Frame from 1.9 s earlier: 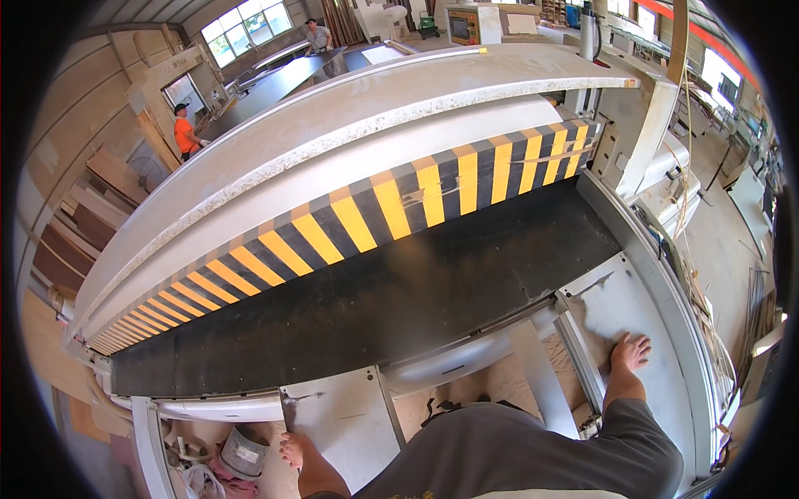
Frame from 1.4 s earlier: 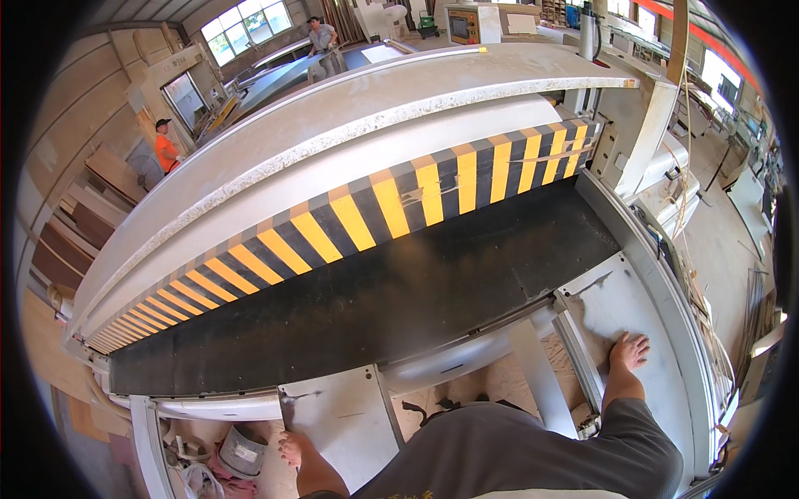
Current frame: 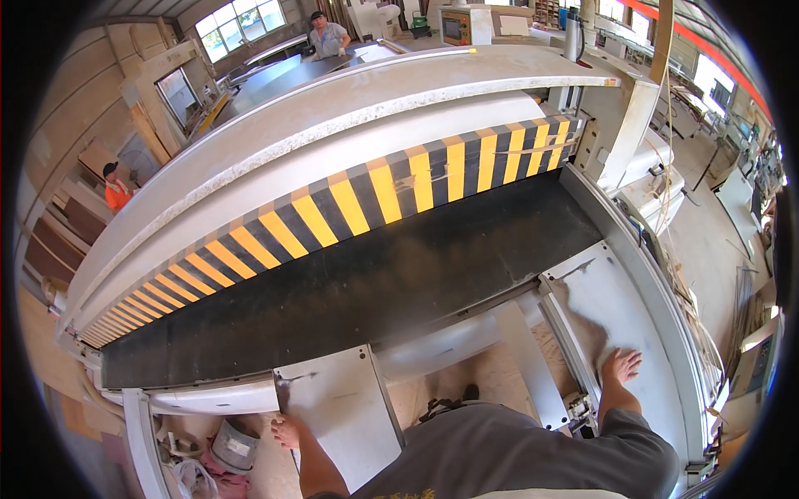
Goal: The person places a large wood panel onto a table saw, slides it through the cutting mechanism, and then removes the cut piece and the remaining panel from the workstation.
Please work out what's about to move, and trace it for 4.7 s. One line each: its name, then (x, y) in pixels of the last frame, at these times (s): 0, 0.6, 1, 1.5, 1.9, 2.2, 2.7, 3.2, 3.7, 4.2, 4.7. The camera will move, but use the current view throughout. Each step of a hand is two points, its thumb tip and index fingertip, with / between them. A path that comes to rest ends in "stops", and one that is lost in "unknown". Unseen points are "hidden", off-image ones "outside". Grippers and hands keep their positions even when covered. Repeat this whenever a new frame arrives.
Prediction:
left hand: (279, 414)/(275, 421) (280, 406)/(269, 410) (280, 405)/(269, 409) (279, 405)/(268, 409) (280, 404)/(267, 407) (293, 397)/(275, 391) (319, 365)/(302, 353) stops

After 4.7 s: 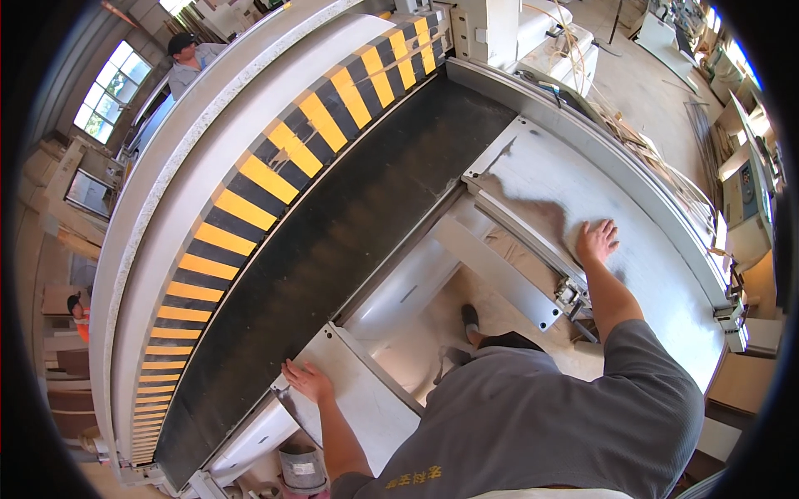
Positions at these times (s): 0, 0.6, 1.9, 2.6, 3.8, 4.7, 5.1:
left hand: (305, 362)/(288, 359) (351, 378)/(331, 375) (499, 479)/(482, 484) outside outside outside outside
right hand: (588, 224)/(610, 219) (578, 217)/(600, 208) (659, 319)/(672, 301) (652, 338)/(662, 317) (549, 488)/(551, 481) (558, 480)/(576, 463) (554, 488)/(572, 474)

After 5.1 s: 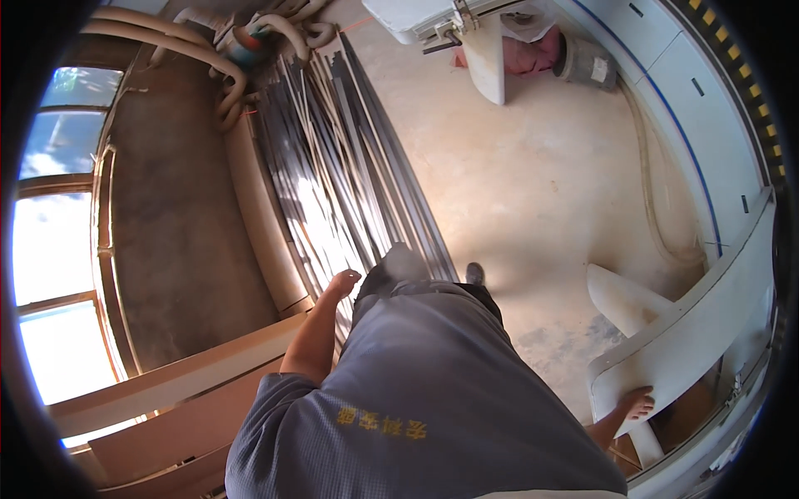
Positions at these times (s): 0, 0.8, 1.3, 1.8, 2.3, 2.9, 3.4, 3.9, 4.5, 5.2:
left hand: (357, 281)/(362, 277) (423, 175)/(421, 175) (454, 196)/(450, 197) (459, 182)/(455, 184) (469, 187)/(467, 191) (467, 181)/(467, 183) (506, 122)/(503, 126) (589, 86)/(586, 89) (728, 96)/(735, 93) (743, 109)/(746, 107)
right hand: (652, 384)/(651, 399) (646, 366)/(643, 382) (629, 395)/(637, 397) (629, 398)/(638, 399) (623, 403)/(634, 407) (625, 394)/(628, 406) (630, 381)/(634, 400) (689, 323)/(691, 349) (727, 287)/(723, 314) (732, 292)/(724, 316)

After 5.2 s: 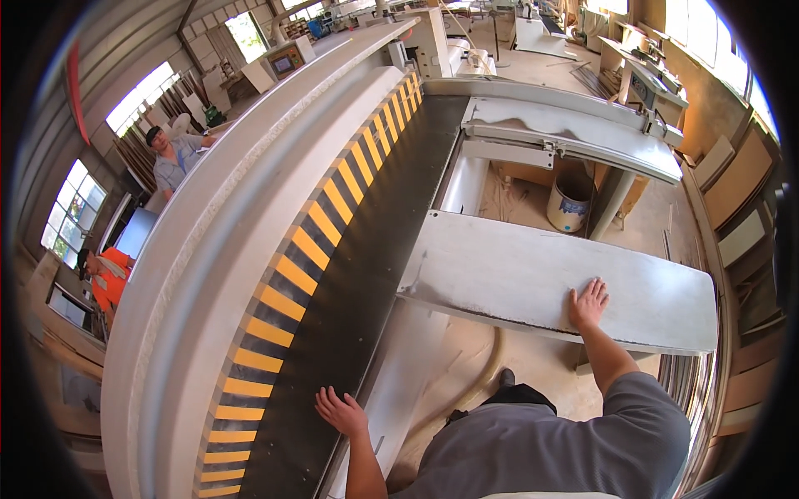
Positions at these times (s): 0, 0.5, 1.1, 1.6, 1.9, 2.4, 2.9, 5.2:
left hand: (345, 394)/(331, 388) (346, 394)/(330, 387) (346, 394)/(329, 387) (346, 394)/(329, 387) (346, 394)/(329, 387) (351, 393)/(331, 386) (347, 393)/(327, 387) (368, 477)/(385, 473)

